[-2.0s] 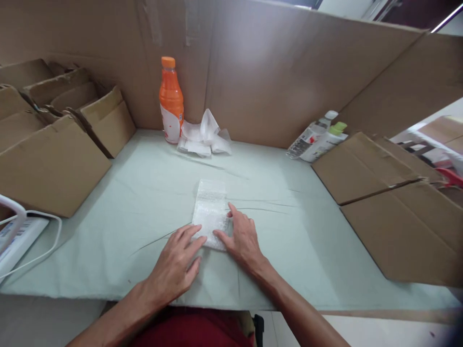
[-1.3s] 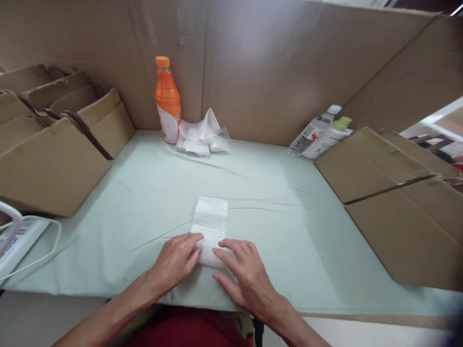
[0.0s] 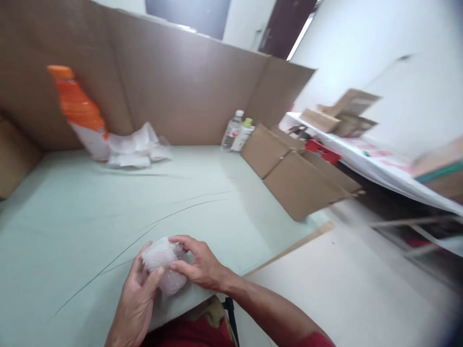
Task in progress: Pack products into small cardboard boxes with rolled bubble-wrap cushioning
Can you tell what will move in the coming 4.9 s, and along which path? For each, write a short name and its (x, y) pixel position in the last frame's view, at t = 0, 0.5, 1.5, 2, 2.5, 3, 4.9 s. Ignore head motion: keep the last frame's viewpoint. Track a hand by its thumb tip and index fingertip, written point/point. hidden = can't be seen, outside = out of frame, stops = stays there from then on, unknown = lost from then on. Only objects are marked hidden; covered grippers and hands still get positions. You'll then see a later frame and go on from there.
bubble wrap sheet: (163, 262) (176, 256) (166, 225) (179, 203) (169, 218) (166, 222) (159, 236)
cardboard box with white carton: (310, 183) (314, 189) (186, 251) (191, 231) (188, 232) (188, 234) hidden
cardboard box with purple-white packs: (266, 149) (266, 149) (266, 149) (266, 149) (266, 149) (266, 149) (210, 156)
left hand: (167, 259)/(155, 242) (176, 252)/(165, 241) (149, 237)/(137, 187) (139, 245)/(127, 217) (140, 248)/(131, 220) (143, 250)/(135, 223) unknown
right hand: (172, 266)/(171, 239) (316, 178)/(320, 174) (157, 234)/(153, 192) (183, 203)/(181, 192) (161, 224)/(164, 224) (152, 220)/(155, 219) (221, 163)/(216, 166)

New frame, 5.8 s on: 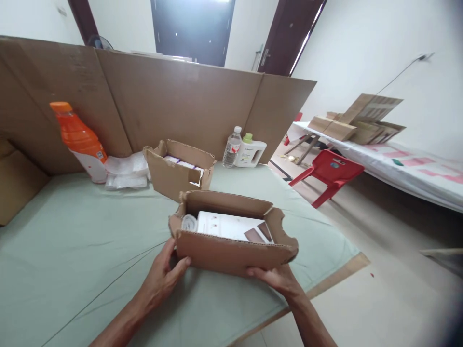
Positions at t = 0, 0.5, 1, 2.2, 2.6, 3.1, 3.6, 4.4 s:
cardboard box with white carton: (231, 236) (258, 193) (274, 165) stops
cardboard box with purple-white packs: (179, 172) (179, 172) (179, 172) (179, 172) (179, 172) (174, 175) (157, 220) (157, 220)
bubble wrap sheet: hidden hidden hidden (111, 201) (104, 254) (115, 288) (119, 317) (119, 317)
left hand: (188, 255)/(187, 240) (181, 271)/(189, 253) (175, 281)/(185, 265) (71, 241)/(87, 235) (87, 261)/(80, 249) (73, 299)/(79, 280) (55, 339)/(57, 309) (66, 327)/(66, 309)

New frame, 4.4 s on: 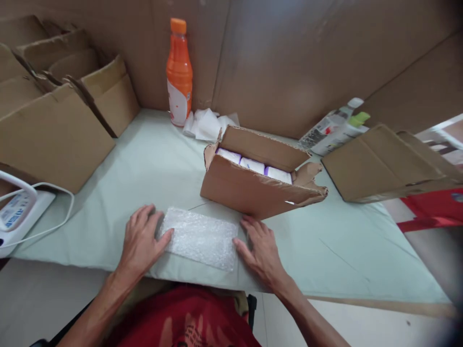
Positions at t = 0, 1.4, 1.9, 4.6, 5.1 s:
bubble wrap sheet: (200, 238) (273, 171) (267, 167) hidden hidden
cardboard box with white carton: (52, 135) (52, 135) (52, 135) (131, 169) (194, 199)
left hand: (169, 226)/(166, 215) (262, 152)/(242, 157) (215, 175)/(207, 154) (115, 190)/(135, 181) (158, 226)/(150, 207)
right hand: (237, 238)/(239, 227) (294, 169)/(297, 176) (304, 223)/(325, 178) (237, 234)/(233, 219) (226, 234)/(225, 214)

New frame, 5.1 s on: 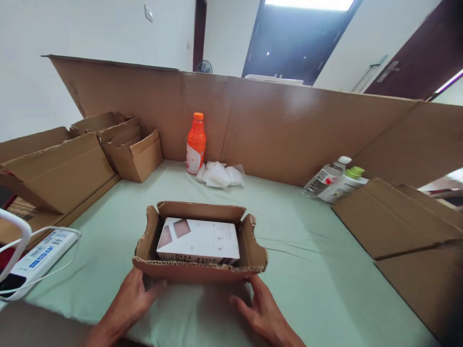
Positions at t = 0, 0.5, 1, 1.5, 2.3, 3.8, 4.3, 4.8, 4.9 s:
cardboard box with white carton: (200, 246) (191, 196) stops
bubble wrap sheet: hidden hidden (238, 162) (262, 219) (248, 319) (234, 329) (230, 304) (227, 308) (225, 305)
left hand: (162, 275)/(157, 252) (173, 219)/(164, 207) (171, 219)/(166, 212) (168, 223)/(153, 201) (217, 329)/(228, 312) (220, 283)/(230, 267) (212, 319)/(216, 279) outside/(219, 319) (204, 335)/(215, 305)
right hand: (233, 291)/(231, 265) (237, 215)/(230, 202) (245, 170)/(240, 167) (271, 222)/(271, 224) (277, 292)/(270, 287) outside (242, 341)/(242, 308) outside/(227, 334) (238, 344)/(236, 318)

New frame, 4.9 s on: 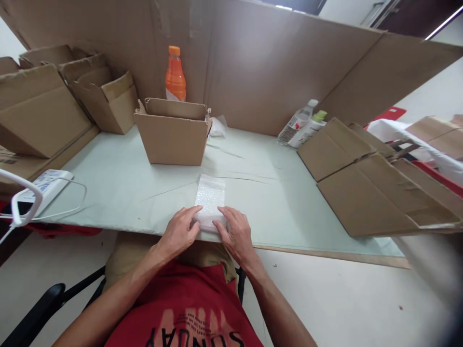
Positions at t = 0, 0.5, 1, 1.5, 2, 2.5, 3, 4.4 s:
cardboard box with white carton: (174, 133) (174, 133) (174, 133) (174, 133) (174, 133) (174, 133) (183, 128) (169, 117)
bubble wrap sheet: (210, 204) (210, 205) (205, 196) (196, 211) (200, 209) (220, 202) (247, 144) (207, 126)
left hand: (196, 223)/(203, 208) (194, 221)/(203, 206) (192, 208)/(182, 191) (191, 206)/(182, 192) (195, 216)/(195, 197) (171, 138)/(176, 111) (160, 133)/(163, 119) (167, 141)/(160, 117)
right hand: (218, 221)/(217, 211) (216, 221)/(210, 213) (212, 206)/(207, 199) (209, 210)/(210, 201) (206, 212)/(206, 201) (224, 198)/(225, 197) (247, 139)/(254, 132) (207, 126)/(209, 131)

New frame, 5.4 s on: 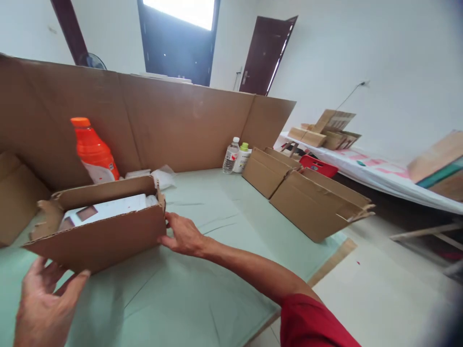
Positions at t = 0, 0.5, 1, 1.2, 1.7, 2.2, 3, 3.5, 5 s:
cardboard box with white carton: (101, 227) (260, 204) (265, 180) (265, 176) (255, 175) (210, 181) stops
cardboard box with red snack packets: (16, 198) (16, 198) (16, 198) (16, 198) (16, 198) (16, 198) outside (55, 306) (104, 214)
left hand: (97, 260)/(68, 238) (212, 217)/(194, 199) (214, 243)/(208, 221) (195, 267)/(198, 246) (187, 263)/(195, 245) (142, 241)/(148, 224) outside outside (85, 259)/(56, 244)
right hand: (158, 240)/(159, 219) (257, 239)/(262, 207) (256, 197)/(277, 185) (255, 202)/(265, 191) (228, 185)/(234, 172) (145, 231)/(141, 223) (140, 237)/(135, 224) (144, 235)/(138, 230) (186, 185)/(174, 185)

